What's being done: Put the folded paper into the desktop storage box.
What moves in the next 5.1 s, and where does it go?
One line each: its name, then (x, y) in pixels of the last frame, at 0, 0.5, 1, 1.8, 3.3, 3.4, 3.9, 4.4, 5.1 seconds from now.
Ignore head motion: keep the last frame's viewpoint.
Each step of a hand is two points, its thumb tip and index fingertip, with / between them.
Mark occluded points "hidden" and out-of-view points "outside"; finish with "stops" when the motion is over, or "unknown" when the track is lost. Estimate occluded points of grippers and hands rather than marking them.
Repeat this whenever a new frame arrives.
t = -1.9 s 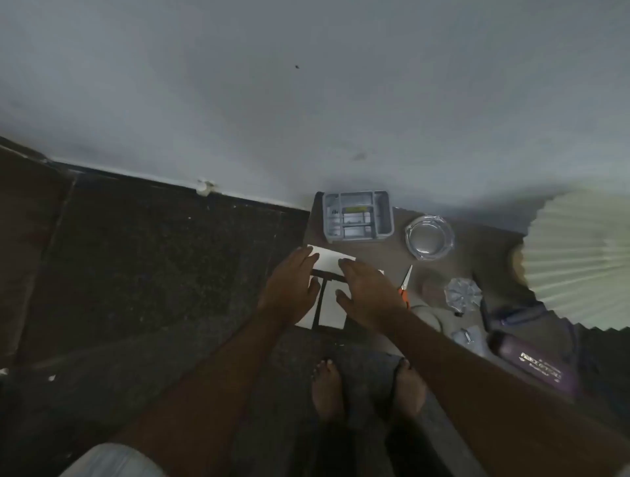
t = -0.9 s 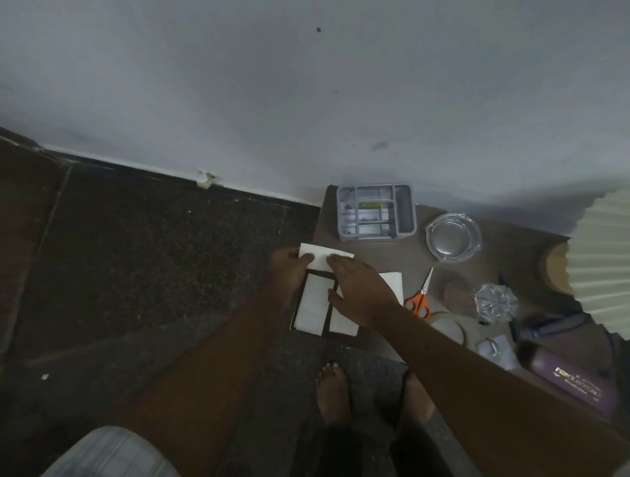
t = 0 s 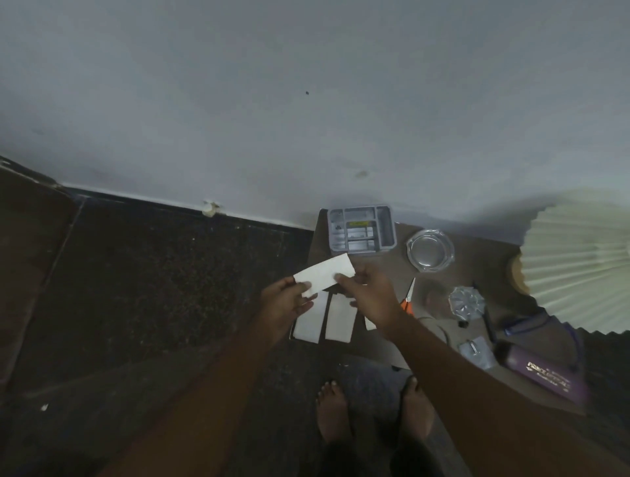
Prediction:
folded white paper: (325, 274) (365, 250) (368, 206) (362, 201) (359, 210) (358, 210) (358, 211) (364, 207) (364, 207)
left hand: (310, 287)/(308, 283) (344, 264)/(340, 259) (357, 207)/(355, 203) (353, 200)/(349, 195) (345, 210)/(344, 201) (342, 212)/(340, 202) (325, 248)/(327, 242) (304, 296)/(300, 293) (299, 307)/(296, 307)
right hand: (338, 276)/(345, 272) (384, 245)/(387, 248) (378, 199)/(381, 198) (370, 192)/(369, 189) (368, 211)/(364, 198) (369, 213)/(365, 197) (366, 225)/(366, 212) (345, 269)/(349, 264) (309, 312)/(314, 293)

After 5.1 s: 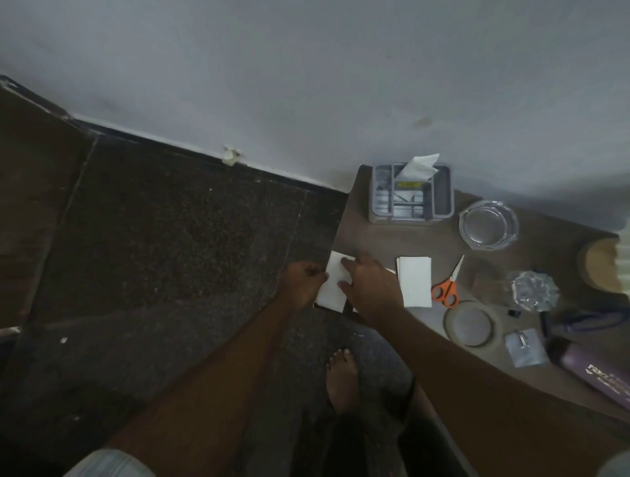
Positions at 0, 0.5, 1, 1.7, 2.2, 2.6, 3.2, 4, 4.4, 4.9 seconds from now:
folded white paper: (335, 281) (332, 273) (352, 258) (427, 191) (422, 175) (413, 183) (407, 186) (411, 182) stops
folded white paper: (371, 292) (371, 292) (371, 292) (371, 292) (371, 292) (371, 292) (371, 292) (371, 292) (372, 290) (357, 282)
left hand: (326, 274)/(321, 274) (323, 265)/(319, 267) (341, 251)/(340, 252) (417, 188)/(409, 181) (408, 178)/(404, 165) (402, 181)/(398, 170) (392, 180)/(392, 168) (359, 265)/(360, 258) (358, 287)/(356, 279) (336, 281)/(337, 272)
right hand: (338, 281)/(344, 261) (335, 273)/(341, 251) (358, 259)/(368, 227) (453, 185)/(452, 178) (446, 175)/(442, 170) (434, 181)/(432, 177) (432, 190)/(430, 180) (395, 261)/(401, 251) (378, 294)/(385, 272) (362, 284)/(365, 258)

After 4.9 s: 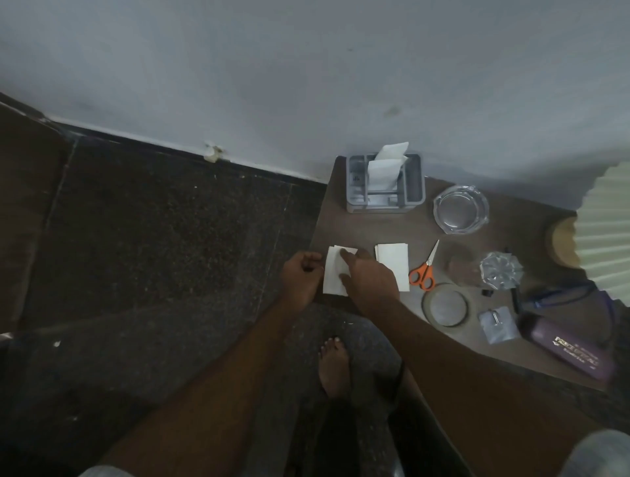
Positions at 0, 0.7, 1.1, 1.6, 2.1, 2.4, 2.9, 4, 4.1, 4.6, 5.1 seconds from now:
folded white paper: (339, 270) (315, 262) (319, 248) (352, 183) (360, 167) (359, 170) (354, 169) stops
folded white paper: (394, 265) (394, 265) (394, 265) (394, 265) (394, 265) (394, 265) (394, 265) (394, 265) (394, 265) (392, 268) (364, 261)
left hand: (317, 271)/(318, 262) (305, 255)/(301, 254) (313, 243)/(312, 242) (338, 185)/(351, 179) (345, 171)/(354, 159) (345, 182)/(350, 166) (342, 188)/(345, 175) (363, 250)/(363, 242) (370, 258)/(371, 252) (378, 273)/(376, 262) (349, 267)/(349, 259)
right hand: (342, 272)/(344, 247) (316, 265)/(314, 240) (328, 247)/(327, 234) (373, 196)/(352, 178) (383, 181)/(365, 161) (377, 181)/(364, 167) (364, 190)/(360, 182) (395, 239)/(395, 230) (397, 248)/(399, 241) (399, 277)/(397, 253) (369, 272)/(369, 246)

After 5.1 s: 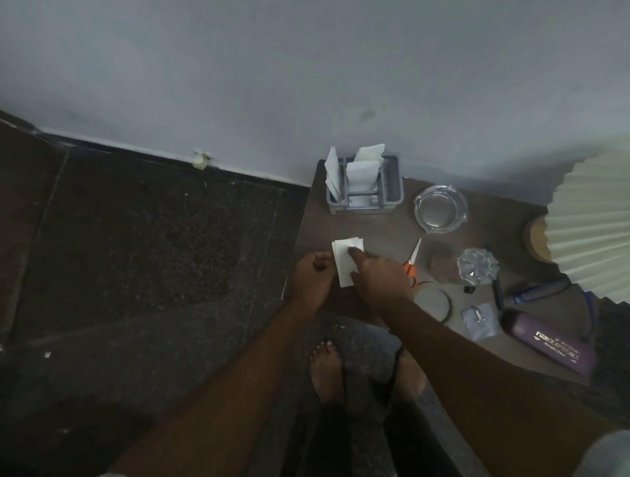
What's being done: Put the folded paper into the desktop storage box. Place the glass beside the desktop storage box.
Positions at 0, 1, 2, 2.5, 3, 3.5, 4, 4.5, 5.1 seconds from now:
folded white paper: (348, 262) (302, 256) (360, 233) (412, 191) (406, 158) (395, 160) (398, 166) stops
left hand: (332, 268)/(332, 260) (291, 251)/(290, 250) (349, 222)/(348, 217) (397, 188)/(401, 181) (385, 176)/(392, 153) (381, 181)/(395, 166) (389, 184)/(398, 172) (392, 198)/(395, 183) (422, 252)/(428, 241)
right hand: (352, 272)/(352, 247) (306, 261)/(303, 238) (363, 222)/(368, 223) (417, 180)/(424, 191) (409, 181)/(412, 156) (407, 181)/(398, 163) (408, 177)/(400, 162) (421, 193)/(418, 181) (434, 250)/(436, 240)

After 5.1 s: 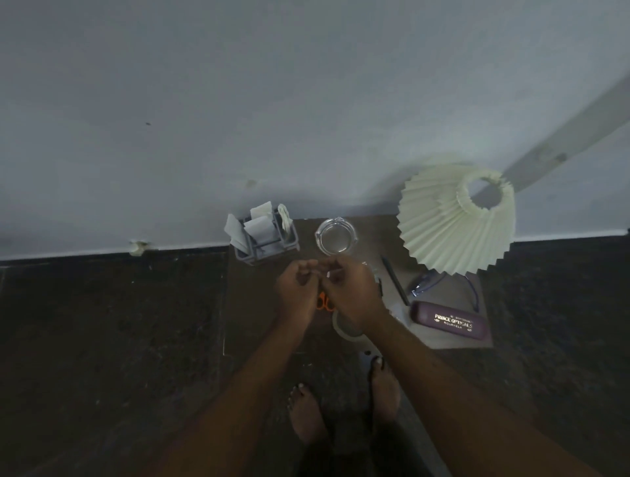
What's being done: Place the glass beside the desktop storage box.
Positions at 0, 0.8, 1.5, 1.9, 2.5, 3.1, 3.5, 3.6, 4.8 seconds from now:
clear drinking glass: hidden (360, 278) (362, 285) (354, 260) (346, 239) (341, 226) stops
left hand: (313, 278)/(316, 268) (349, 269)/(359, 272) (359, 266)/(358, 267) (356, 263)/(355, 259) (343, 261)/(336, 230) (345, 249)/(331, 215) (341, 249)/(328, 218) (341, 249)/(328, 219) (366, 303)/(364, 293)
right hand: (319, 275)/(317, 267) (362, 263)/(364, 268) (356, 258)/(367, 268) (355, 253)/(363, 241) (339, 259)/(355, 225) (335, 248)/(347, 215) (332, 247)/(344, 217) (332, 247)/(345, 217) (382, 291)/(391, 275)

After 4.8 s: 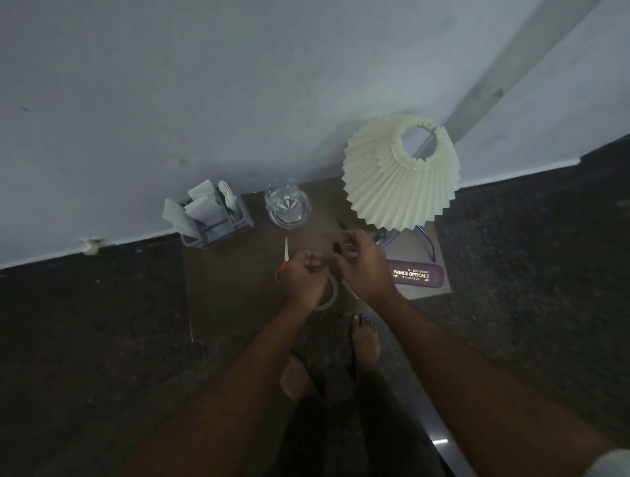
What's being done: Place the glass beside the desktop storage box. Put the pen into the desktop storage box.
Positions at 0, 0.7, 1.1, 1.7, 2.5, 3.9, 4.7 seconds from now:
dark blue pen: (344, 227) (351, 237) (347, 235) (322, 245) (262, 264) (266, 271) (196, 210)
dark blue pen cap: (338, 249) (337, 246) (336, 248) (294, 250) (219, 259) (244, 258) (186, 203)
left hand: (322, 270)/(320, 261) (338, 242)/(334, 253) (337, 243)/(331, 253) (304, 255)/(300, 250) (225, 260)/(218, 256) (249, 266)/(250, 259) (193, 215)/(188, 204)
right hand: (335, 257)/(343, 239) (366, 251)/(362, 249) (359, 246)/(354, 242) (323, 253)/(332, 247) (279, 265)/(269, 270) (230, 245)/(253, 281) (205, 220)/(202, 217)

